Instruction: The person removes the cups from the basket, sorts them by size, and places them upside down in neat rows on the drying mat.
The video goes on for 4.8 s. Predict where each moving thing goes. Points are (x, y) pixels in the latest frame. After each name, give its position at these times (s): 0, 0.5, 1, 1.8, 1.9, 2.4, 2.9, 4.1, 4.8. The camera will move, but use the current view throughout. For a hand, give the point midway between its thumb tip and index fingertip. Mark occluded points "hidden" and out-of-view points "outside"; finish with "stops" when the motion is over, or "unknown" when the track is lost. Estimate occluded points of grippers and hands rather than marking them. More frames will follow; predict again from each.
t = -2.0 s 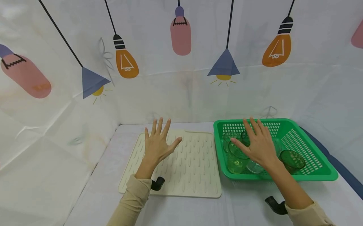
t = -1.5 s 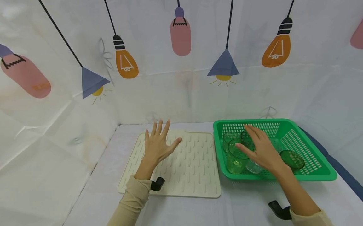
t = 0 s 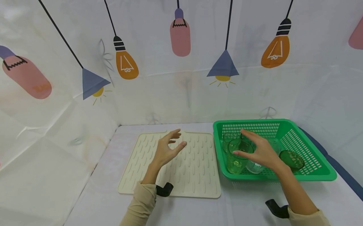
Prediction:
tall light green cup: (238, 158) (238, 158) (238, 158) (237, 151) (237, 147) (225, 142) (212, 147) (206, 151) (198, 149)
left hand: (184, 137) (189, 141) (192, 142) (200, 144) (201, 144) (206, 142) (207, 141) (209, 143) (198, 142)
right hand: (241, 144) (234, 146) (239, 153) (241, 142) (241, 138) (229, 133) (214, 138) (213, 140) (218, 146)

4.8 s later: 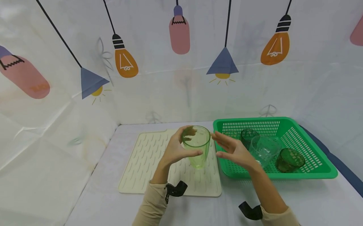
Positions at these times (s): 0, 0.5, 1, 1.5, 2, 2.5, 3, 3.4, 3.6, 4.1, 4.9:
tall light green cup: (197, 147) (193, 148) (194, 143) (195, 136) (196, 135) (197, 136) (204, 137) (207, 135) (202, 132) (192, 129) (171, 125)
left hand: (198, 140) (195, 139) (191, 136) (183, 131) (181, 130) (182, 132) (184, 146) (178, 160) (169, 166) (149, 171) (125, 181)
right hand: (217, 144) (217, 146) (217, 145) (218, 140) (213, 138) (212, 138) (220, 125) (210, 119) (202, 118) (191, 116) (168, 114)

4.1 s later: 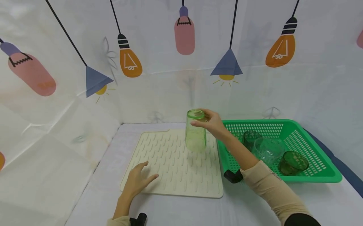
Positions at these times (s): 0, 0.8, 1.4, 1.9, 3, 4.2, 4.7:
tall light green cup: (196, 130) (175, 125) (162, 130) (158, 132) (154, 136) stops
left hand: (152, 170) (128, 181) stops
right hand: (194, 117) (171, 114) (158, 118) (154, 122) (149, 127) (181, 136) (215, 140)

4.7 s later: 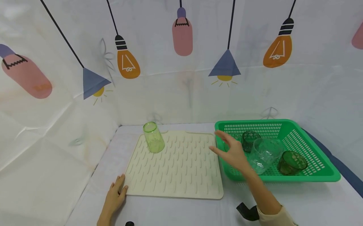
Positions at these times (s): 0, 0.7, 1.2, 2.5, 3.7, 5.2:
tall clear cup: (264, 156) (264, 156) (263, 156) (259, 155) (241, 148) (203, 152)
left hand: (123, 183) (123, 184) (123, 184) (123, 185) (139, 170) (194, 148)
right hand: (214, 140) (260, 141) (267, 148) (268, 147) (246, 139) (205, 143)

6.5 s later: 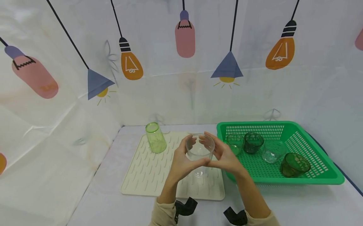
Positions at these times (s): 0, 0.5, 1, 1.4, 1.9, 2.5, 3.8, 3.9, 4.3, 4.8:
tall clear cup: (200, 154) (199, 154) (193, 156) (196, 162) (193, 152) (192, 147) (199, 152) (200, 153) (208, 155) (211, 154)
left hand: (201, 147) (201, 147) (195, 149) (198, 155) (191, 148) (183, 145) (178, 155) (176, 159) (156, 173) (130, 181)
right hand: (204, 148) (204, 149) (211, 153) (214, 154) (214, 155) (213, 155) (214, 151) (216, 150) (219, 147) (216, 145)

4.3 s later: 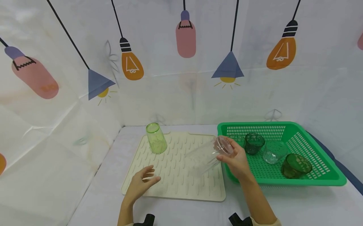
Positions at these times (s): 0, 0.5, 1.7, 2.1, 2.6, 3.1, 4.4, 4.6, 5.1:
tall clear cup: (208, 156) (211, 154) (204, 141) (197, 133) (192, 128) (185, 128) (174, 134) stops
left hand: (156, 173) (130, 182) (123, 186) stops
right hand: (219, 148) (217, 145) (205, 130) (199, 121) (193, 115) (184, 117) (170, 126) stops

